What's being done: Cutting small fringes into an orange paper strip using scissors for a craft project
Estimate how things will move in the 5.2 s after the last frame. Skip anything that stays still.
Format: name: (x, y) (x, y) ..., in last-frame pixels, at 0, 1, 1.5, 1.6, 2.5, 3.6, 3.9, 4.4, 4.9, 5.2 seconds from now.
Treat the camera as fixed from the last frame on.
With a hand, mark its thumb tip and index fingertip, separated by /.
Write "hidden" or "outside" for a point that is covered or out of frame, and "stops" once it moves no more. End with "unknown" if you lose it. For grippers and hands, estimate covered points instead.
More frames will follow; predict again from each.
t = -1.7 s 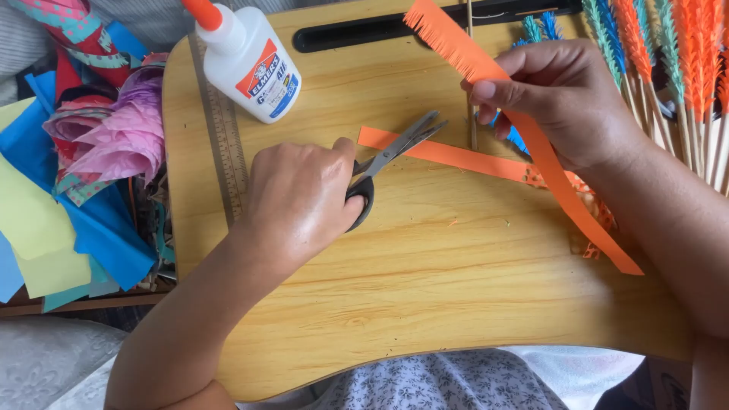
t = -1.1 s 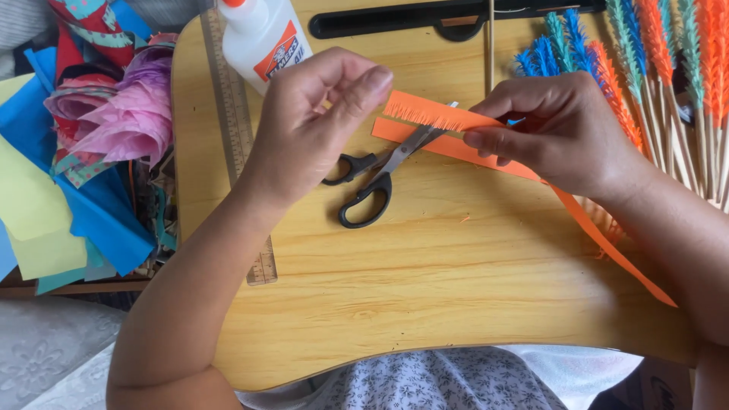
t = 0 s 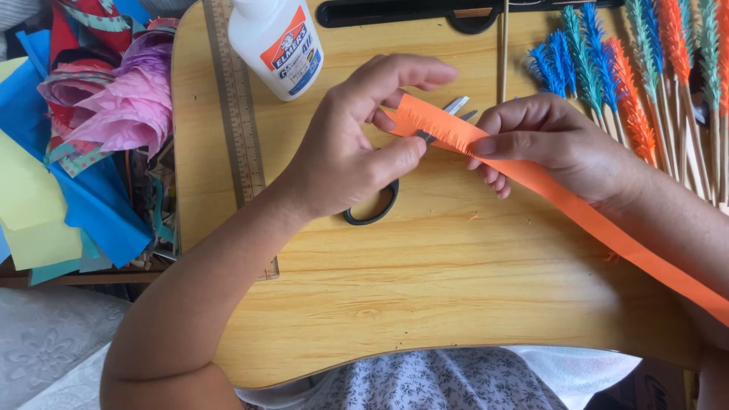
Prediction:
black-handled scissors: (390, 194) (390, 194) (390, 194) (390, 194) (390, 194) (390, 194) (390, 194) (390, 194) (390, 194) (413, 146)
fringed orange paper strip: (547, 186) (539, 181) (523, 183) (526, 189) (546, 186) (549, 193) (553, 193) (551, 179) (537, 160) (523, 151)
left hand: (415, 147)/(448, 81) (420, 148)/(447, 144) (422, 142)/(455, 131) (429, 135)/(452, 123) (425, 133)/(436, 105) (424, 128)/(431, 120) (416, 124)/(429, 101) (410, 119)/(423, 87) (403, 112)/(422, 98) (372, 167)/(375, 168)
right hand: (479, 148)/(470, 166) (473, 149)/(455, 128) (483, 130)/(466, 110) (483, 131)/(465, 122) (480, 142)/(461, 121) (475, 139)/(455, 117) (479, 139)/(460, 109) (486, 131)/(472, 111) (492, 124)/(475, 100) (497, 108)/(498, 65)

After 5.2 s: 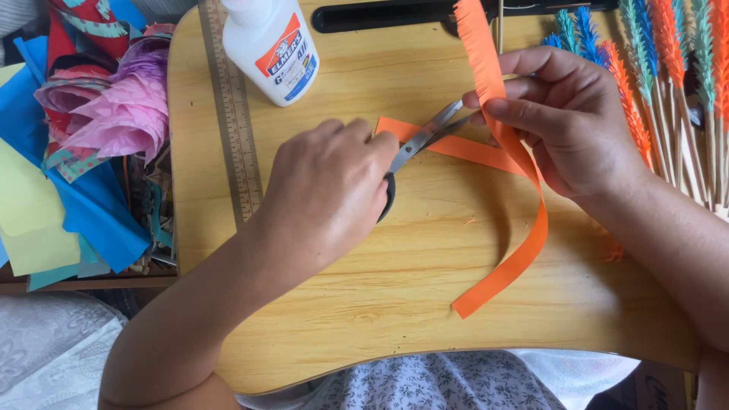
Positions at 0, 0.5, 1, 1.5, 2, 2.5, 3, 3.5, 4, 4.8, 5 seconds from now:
black-handled scissors: (408, 149) (410, 151) (404, 151) (394, 113) (428, 123) (413, 82) (421, 75) (423, 111) (427, 121) (421, 98) (421, 80)
fringed orange paper strip: (518, 154) (519, 156) (519, 156) (522, 148) (497, 178) (532, 149) (544, 145) (532, 144) (529, 158) (517, 157) (527, 144)
left hand: (368, 170)/(371, 171) (337, 179)/(355, 188) (340, 171)/(355, 175) (364, 148)/(354, 133) (398, 159)/(393, 134) (399, 138)/(392, 113) (403, 147)/(393, 118) (381, 160)/(391, 146) (384, 165)/(395, 156) (417, 160)/(423, 122) (410, 144)/(420, 99)
right hand: (492, 111)/(492, 68) (494, 100)/(507, 79) (494, 98)/(506, 86) (516, 75)/(522, 78) (483, 119)/(477, 107) (508, 90)/(515, 65) (530, 64)/(533, 77) (513, 80)/(560, 49) (489, 115)/(497, 98) (497, 107)/(504, 93) (535, 64)/(510, 83)

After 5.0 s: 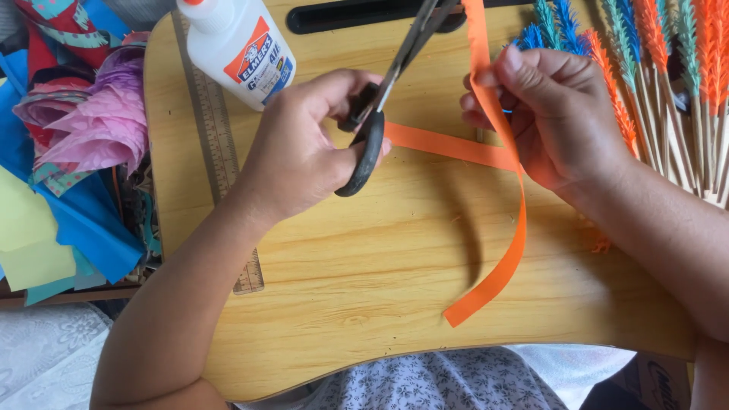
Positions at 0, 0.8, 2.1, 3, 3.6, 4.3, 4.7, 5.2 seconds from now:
fringed orange paper strip: (507, 139) (514, 136) (504, 141) (509, 132) (487, 143) (487, 144) (489, 144) (518, 97)
right hand: (510, 57)/(488, 77) (499, 81)/(493, 73) (496, 86)/(489, 67) (491, 79)/(486, 64) (485, 87)/(478, 66) (484, 91)/(477, 63) (481, 88)/(475, 65) (471, 131)/(513, 124)

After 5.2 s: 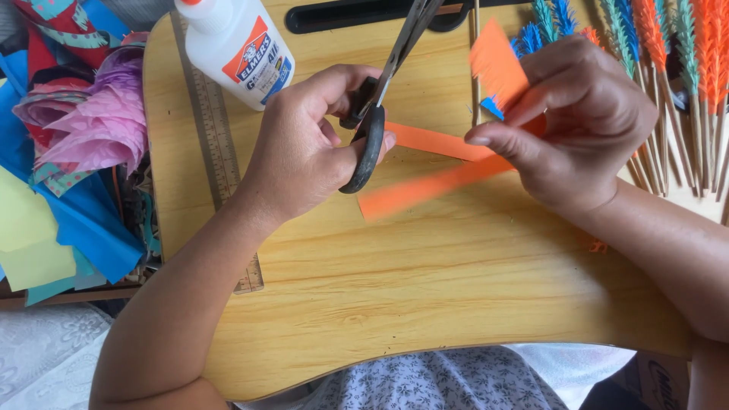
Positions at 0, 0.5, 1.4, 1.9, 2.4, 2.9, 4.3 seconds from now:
black-handled scissors: (387, 72) (387, 72) (383, 69) (407, 76) (387, 78) (387, 80) (353, 63)
fringed orange paper strip: (515, 97) (520, 129) (462, 117) (440, 120) (413, 120) (406, 126) (384, 143)
left hand: (390, 138)/(388, 91) (390, 140)/(387, 96) (392, 136)/(384, 85) (370, 118)/(375, 61) (413, 150)/(380, 56) (412, 151)/(382, 50) (394, 123)/(362, 46)
right hand: (468, 131)/(510, 124) (465, 115)/(509, 130) (454, 132)/(458, 95) (561, 15)/(454, 65) (568, 29)/(429, 87) (579, 42)/(404, 87) (477, 111)/(443, 97)

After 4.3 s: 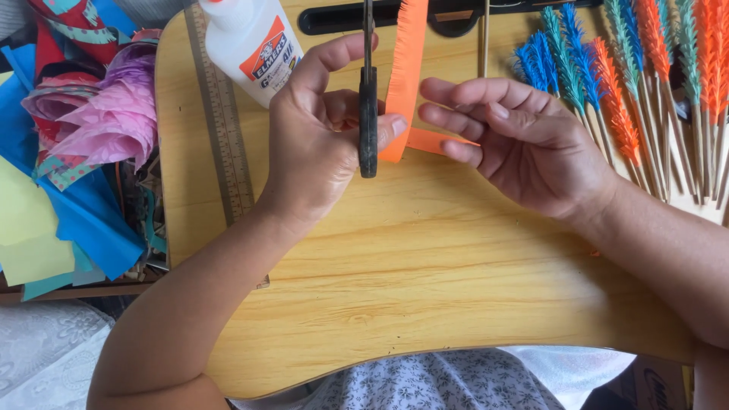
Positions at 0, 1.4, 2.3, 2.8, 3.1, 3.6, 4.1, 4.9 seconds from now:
black-handled scissors: (368, 63) (382, 68) stops
left hand: (406, 123)/(377, 46) (411, 125)/(391, 64) stops
right hand: (488, 113)/(456, 99) (484, 111)/(496, 84) (483, 116)/(490, 74) (481, 111)/(499, 72) (481, 115)/(497, 70) (493, 104)/(489, 84) (486, 114)/(494, 91) (510, 89)/(472, 117)

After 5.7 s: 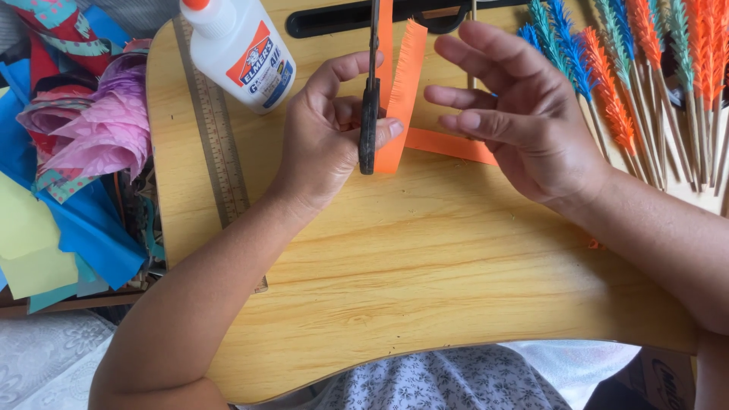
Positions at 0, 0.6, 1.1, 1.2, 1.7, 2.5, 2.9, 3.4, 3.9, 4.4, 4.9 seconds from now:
black-handled scissors: (372, 71) (425, 115) (376, 72) (378, 70) (405, 123) (406, 119) (407, 117) stops
fringed orange paper strip: (388, 154) (431, 141) (484, 137) (496, 131) (506, 126) (500, 138) stops
left hand: (402, 125)/(381, 62) (434, 163)/(413, 84) (403, 129)/(376, 59) (389, 136)/(374, 69) (360, 173)/(369, 140) (353, 165)/(367, 150) (360, 165)/(358, 160) (365, 167)/(364, 164) (371, 167)/(372, 162) (374, 165)/(385, 147) (375, 162)/(379, 151)
right hand: (464, 131)/(468, 34) (443, 139)/(440, 130) (472, 98)/(468, 74) (484, 81)/(495, 53) (506, 62)/(521, 37) (480, 92)/(479, 82) (471, 99)/(478, 96) stops

